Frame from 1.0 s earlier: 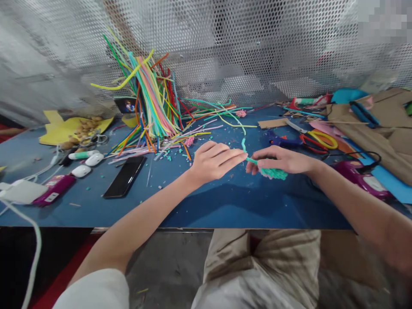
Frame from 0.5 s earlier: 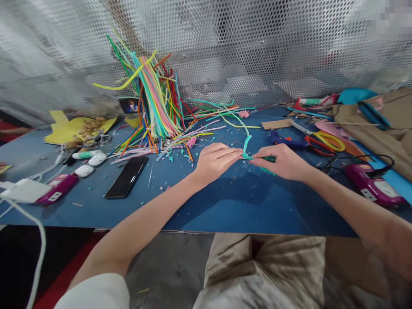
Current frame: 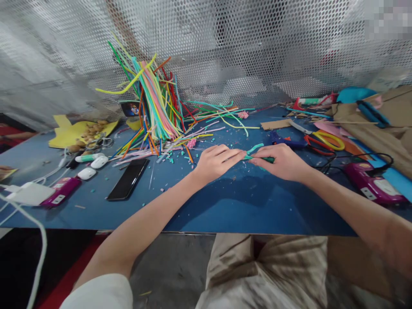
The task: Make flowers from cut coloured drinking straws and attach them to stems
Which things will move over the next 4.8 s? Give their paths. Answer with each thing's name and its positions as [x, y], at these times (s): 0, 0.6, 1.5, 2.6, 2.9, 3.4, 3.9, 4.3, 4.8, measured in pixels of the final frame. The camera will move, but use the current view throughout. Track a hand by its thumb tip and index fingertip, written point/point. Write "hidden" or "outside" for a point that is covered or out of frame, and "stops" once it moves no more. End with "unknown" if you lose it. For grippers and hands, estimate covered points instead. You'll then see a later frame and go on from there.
green and pink pipe-cleaner flower on a stem: [265, 160] [266, 156] [267, 136] [269, 176] [274, 181] [268, 177] [280, 158] [268, 138] [261, 160]
left hand: [235, 160]/[245, 155] [240, 158]/[242, 154] [239, 150]/[238, 151] [244, 166]/[243, 166] [244, 171]/[248, 170] [247, 172]/[245, 168] [243, 162]/[246, 158] [239, 152]/[241, 149] [238, 160]/[243, 157]
right hand: [253, 162]/[249, 164] [258, 156]/[254, 153] [253, 150]/[251, 156] [254, 163]/[259, 165] [256, 168]/[260, 172] [254, 166]/[259, 167] [258, 160]/[254, 162] [249, 158]/[247, 158] [254, 158]/[250, 158]

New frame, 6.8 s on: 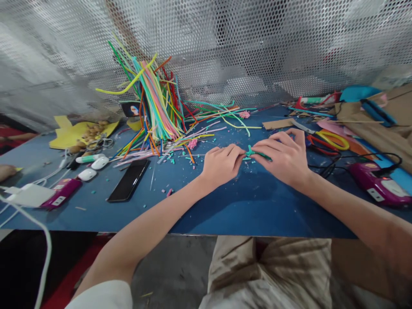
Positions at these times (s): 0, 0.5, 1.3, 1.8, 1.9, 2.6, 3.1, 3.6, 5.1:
left hand: [244, 156]/[242, 154] [244, 156]/[241, 155] [243, 157]/[241, 157] [244, 159]/[242, 159] [245, 160]/[243, 159] [244, 160]/[243, 160] [247, 162]/[246, 160] [247, 163]/[245, 162] [249, 162]/[249, 157]
right hand: [256, 153]/[254, 151] [257, 153]/[254, 149] [258, 155]/[246, 150] [256, 157]/[251, 154] [254, 157]/[254, 155] [253, 159]/[254, 159] stops

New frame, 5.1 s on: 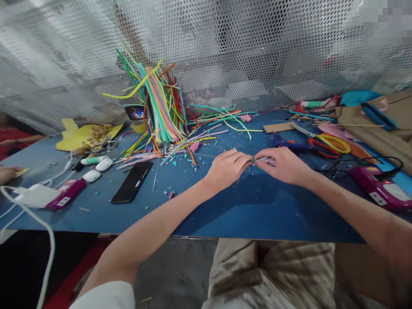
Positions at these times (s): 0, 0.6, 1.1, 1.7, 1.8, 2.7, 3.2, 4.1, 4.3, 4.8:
green and pink pipe-cleaner flower on a stem: [265, 160] [260, 163] [265, 164] [262, 165] [261, 165] [268, 173] [265, 163] stops

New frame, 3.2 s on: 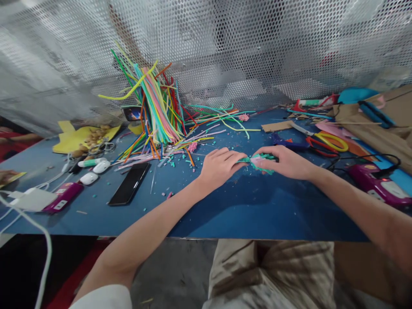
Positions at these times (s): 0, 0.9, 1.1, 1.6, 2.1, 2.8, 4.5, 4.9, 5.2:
green and pink pipe-cleaner flower on a stem: [263, 163] [262, 164] [261, 164] [263, 163] [262, 164] [262, 154] [192, 163] [173, 165] [168, 167]
scissors with red and yellow handles: [319, 138] [319, 138] [319, 138] [319, 138] [319, 138] [319, 138] [313, 133] [299, 114] [262, 147]
left hand: [247, 166]/[244, 158] [245, 166]/[249, 158] [243, 166]/[246, 161] [242, 165]/[246, 158] [241, 165]/[247, 161] [216, 133]/[223, 128] [242, 164]/[243, 163] [223, 142]/[225, 138] [209, 131]/[213, 130]
right hand: [257, 165]/[253, 163] [256, 165]/[252, 165] [254, 166]/[251, 166] [256, 159]/[258, 157] [254, 162]/[260, 161] [259, 155]/[260, 150] [310, 128]/[328, 120] [293, 125]/[299, 120] [252, 157]/[264, 154]

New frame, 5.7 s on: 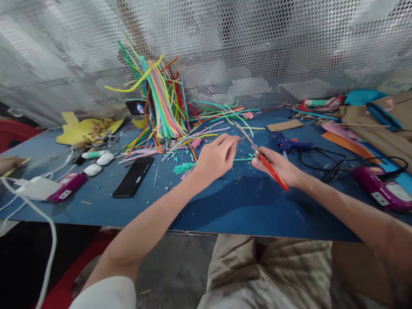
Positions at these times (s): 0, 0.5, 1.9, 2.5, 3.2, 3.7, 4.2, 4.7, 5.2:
green and pink pipe-cleaner flower on a stem: [185, 169] [186, 171] [185, 171] [185, 171] [186, 172] [185, 171] [186, 170] [186, 170] [186, 150]
scissors with red and yellow handles: [260, 155] [259, 157] [259, 159] [258, 159] [259, 159] [259, 157] [259, 158] [259, 154] [276, 137]
left hand: [235, 145]/[240, 139] [240, 145]/[243, 145] [240, 147]/[242, 144] [240, 147]/[243, 145] [240, 147]/[243, 146] [240, 148]/[242, 146] [241, 148]/[243, 146] [241, 147]/[243, 145] [249, 161]/[249, 160]
right hand: [250, 164]/[260, 163] [251, 166]/[257, 165] [248, 169]/[254, 168] [249, 171]/[255, 168] [249, 172]/[254, 170] [250, 169]/[256, 170] [252, 170]/[257, 171] [248, 164]/[262, 170] [265, 146]/[276, 149]

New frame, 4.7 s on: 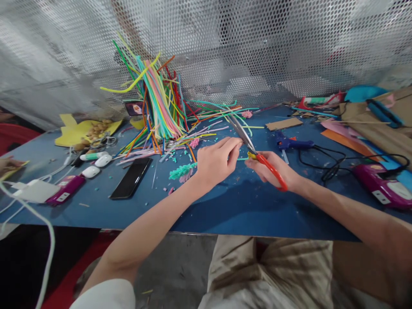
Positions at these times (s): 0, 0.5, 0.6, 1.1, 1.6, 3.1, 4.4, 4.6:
green and pink pipe-cleaner flower on a stem: [183, 172] [183, 151] [195, 132] [212, 132] [231, 128] [291, 133] [312, 116] [306, 121]
scissors with red and yellow handles: [256, 154] [274, 137] [279, 127] [316, 133] [328, 139] stops
left hand: [239, 146]/[241, 145] [247, 161]/[247, 160] [251, 169]/[250, 168] [255, 186]/[256, 187] [258, 204]/[251, 201] [253, 165]/[255, 165] [241, 155]/[243, 154] [242, 156]/[246, 150]
right hand: [245, 164]/[260, 169] [262, 145]/[274, 148] [273, 137]/[284, 134] [310, 132]/[323, 125] [250, 166]/[242, 172] [261, 156]/[253, 153] [276, 134]/[278, 128] [271, 139]/[272, 136]

